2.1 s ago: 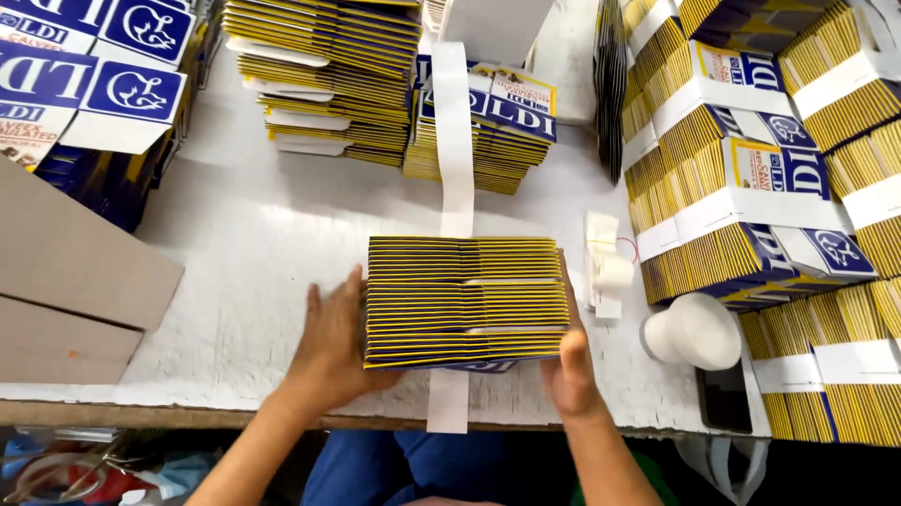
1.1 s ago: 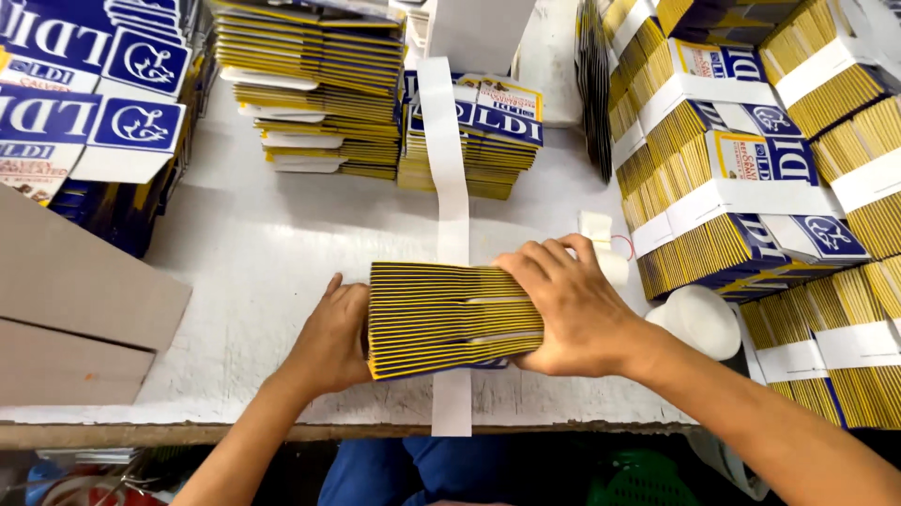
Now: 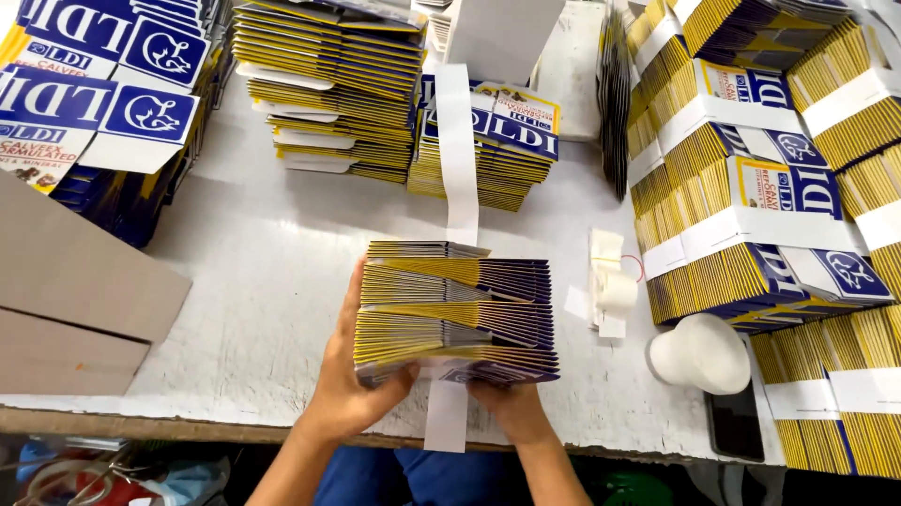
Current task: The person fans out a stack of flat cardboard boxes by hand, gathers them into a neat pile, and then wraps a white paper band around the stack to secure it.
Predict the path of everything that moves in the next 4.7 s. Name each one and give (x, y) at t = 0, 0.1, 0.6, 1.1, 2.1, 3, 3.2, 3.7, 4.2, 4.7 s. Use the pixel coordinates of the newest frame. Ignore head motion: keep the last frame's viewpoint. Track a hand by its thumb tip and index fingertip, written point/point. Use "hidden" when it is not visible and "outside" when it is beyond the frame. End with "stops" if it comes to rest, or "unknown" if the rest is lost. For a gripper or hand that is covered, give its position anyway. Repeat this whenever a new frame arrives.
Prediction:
stack of flat blue and yellow boxes: (453, 313) (453, 316) (450, 325) (458, 320) (465, 324) (470, 348) (476, 348) (474, 354) (471, 285) (460, 265)
left hand: (406, 369)/(362, 263) (399, 373)/(364, 270) (361, 369)/(385, 248) (374, 355)/(400, 267) (414, 379)/(412, 299) (414, 381)/(408, 319) (413, 378)/(406, 318) (409, 375)/(409, 331) (425, 375)/(430, 302) (422, 333)/(373, 282)
right hand: (471, 384)/(473, 354) (470, 387)/(472, 369) (476, 389)/(471, 348) (471, 384)/(477, 324) (506, 391)/(525, 273) (525, 405)/(526, 274) (546, 413)/(550, 277) (543, 394)/(563, 276) (544, 225)/(538, 199) (503, 216)/(494, 215)

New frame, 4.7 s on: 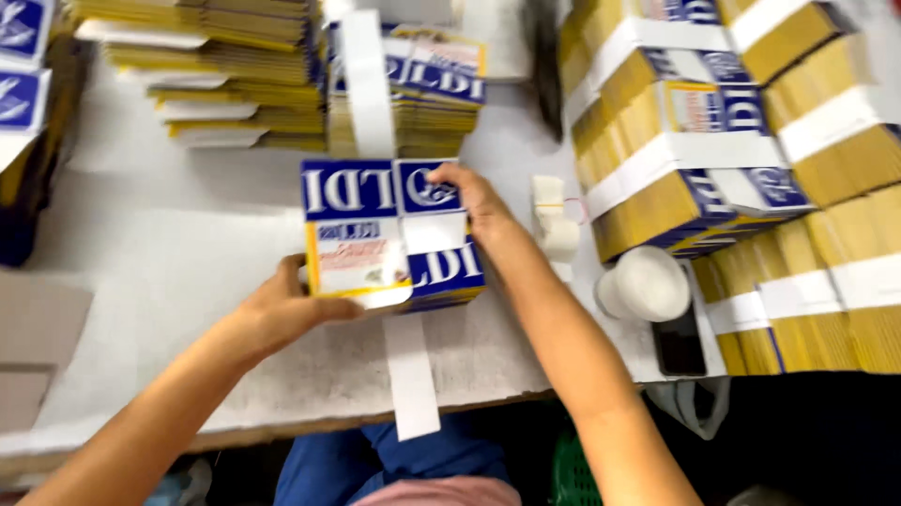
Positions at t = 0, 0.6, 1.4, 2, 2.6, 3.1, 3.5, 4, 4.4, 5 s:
stack of flat blue and yellow boxes: (393, 235) (392, 239) (376, 242) (380, 238) (382, 247) (391, 244) (387, 241) stops
long white paper band: (405, 337) (405, 337) (405, 337) (400, 350) (395, 267) (396, 249) (394, 241) stops
left hand: (356, 312)/(301, 265) (352, 322)/(369, 179) (360, 303)/(356, 188) (368, 298)/(365, 182) (365, 305)/(367, 183) (373, 303)/(359, 164) (410, 290)/(357, 166) (416, 283)/(351, 162) (416, 278)/(360, 159) (368, 236)/(360, 179)
right hand: (433, 177)/(424, 177) (426, 172)/(420, 174) (389, 293)/(387, 275) (436, 416)/(407, 396) (407, 225)/(406, 222) (390, 208)/(408, 194) (386, 199)/(396, 171) (386, 197)/(402, 184) (388, 195)/(402, 181) (388, 196)/(392, 161)

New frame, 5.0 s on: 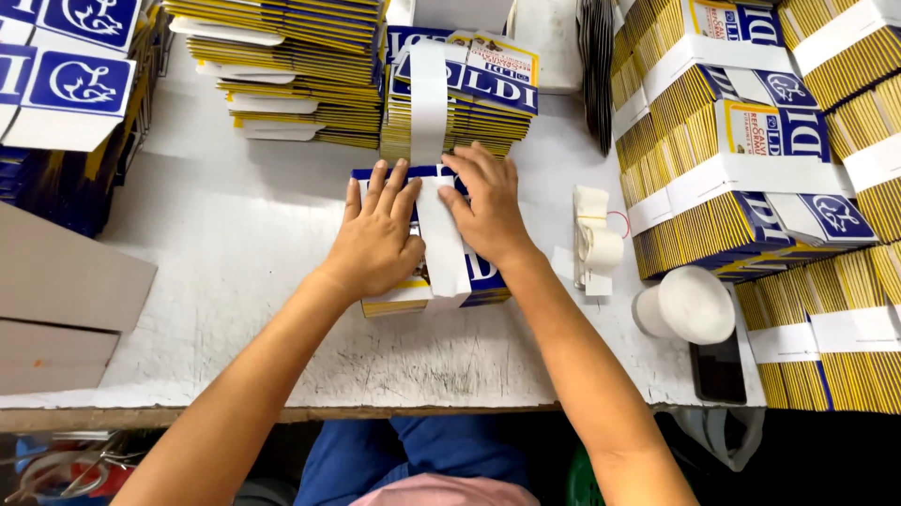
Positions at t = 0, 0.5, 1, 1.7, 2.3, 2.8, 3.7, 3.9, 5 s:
long white paper band: (442, 239) (454, 269) (445, 275) (443, 280) (447, 282) (449, 279) (466, 290) (464, 255) (455, 281)
roll of white labels: (597, 240) (597, 240) (607, 221) (600, 209) (602, 215) (596, 247) stops
white adhesive label strip: hidden hidden hidden (610, 168) (620, 175) (614, 168) (592, 147) (592, 122) (533, 392)
left hand: (417, 233)/(413, 177) (418, 237)/(411, 172) (420, 232)/(411, 172) (420, 231)/(411, 171) (422, 232)/(412, 172) (416, 234)/(409, 172) (417, 246)/(434, 206) (425, 249)/(435, 244) (451, 293)/(459, 267)
right hand: (439, 195)/(446, 161) (646, 248)/(649, 233) (608, 248)/(609, 221) (604, 241)/(610, 218) (594, 238)/(595, 230) (547, 307)/(651, 232) (472, 290)/(579, 194) (479, 257)/(576, 167) (544, 384)/(542, 379)

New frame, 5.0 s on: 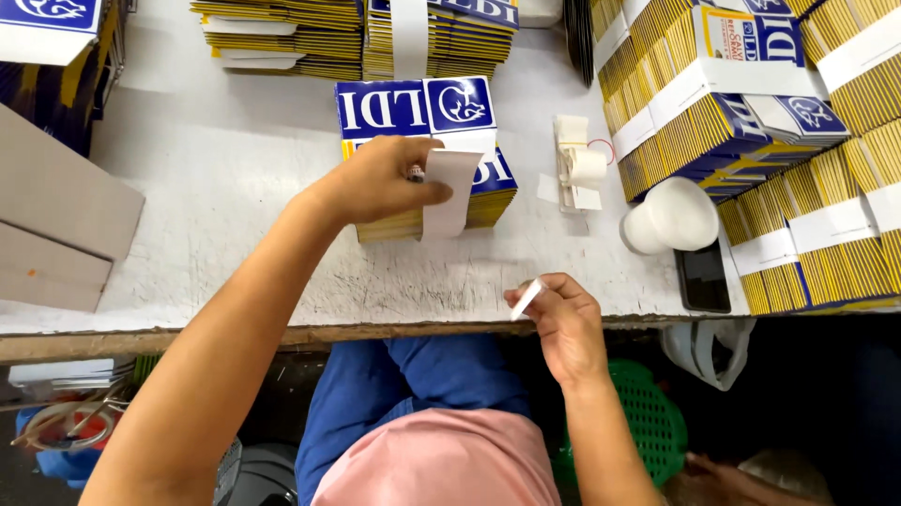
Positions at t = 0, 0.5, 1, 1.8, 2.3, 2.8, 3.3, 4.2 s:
long white paper band: (448, 191) (454, 156) (447, 148) (451, 146) (453, 144) (457, 144) (456, 149) (446, 150)
white adhesive label strip: (528, 298) (478, 229) (447, 213) (441, 205) stops
left hand: (443, 195)/(451, 175) (452, 170)/(466, 146) (450, 169)/(461, 142) (449, 165)/(460, 137) (450, 166)/(457, 140) (451, 167)/(456, 143) (450, 169)/(454, 147) (447, 167)/(449, 147)
right hand: (539, 289)/(536, 285) (489, 248)/(487, 247) (456, 229)/(454, 229) (451, 220)/(449, 219) (449, 214)/(449, 219) (448, 208)/(450, 221) (448, 204)/(447, 222) (443, 235)/(427, 227)

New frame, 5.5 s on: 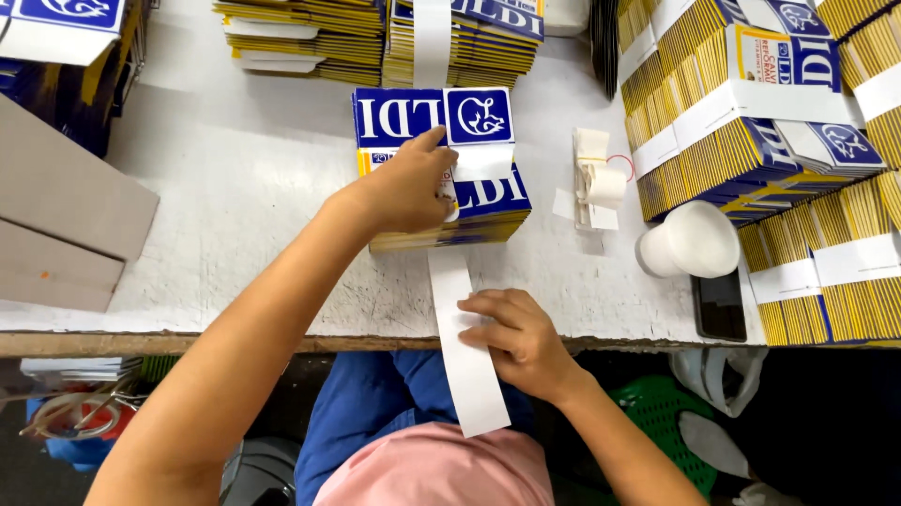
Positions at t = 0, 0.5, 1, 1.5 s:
long white paper band: (463, 335) (472, 311) (467, 265) (467, 265)
left hand: (448, 209)/(455, 157) (446, 219)/(432, 140) (447, 217)/(434, 142) (411, 122)/(404, 118)
right hand: (483, 340)/(468, 334) (474, 312)/(464, 298) (454, 231)/(455, 208) (453, 225)/(457, 214)

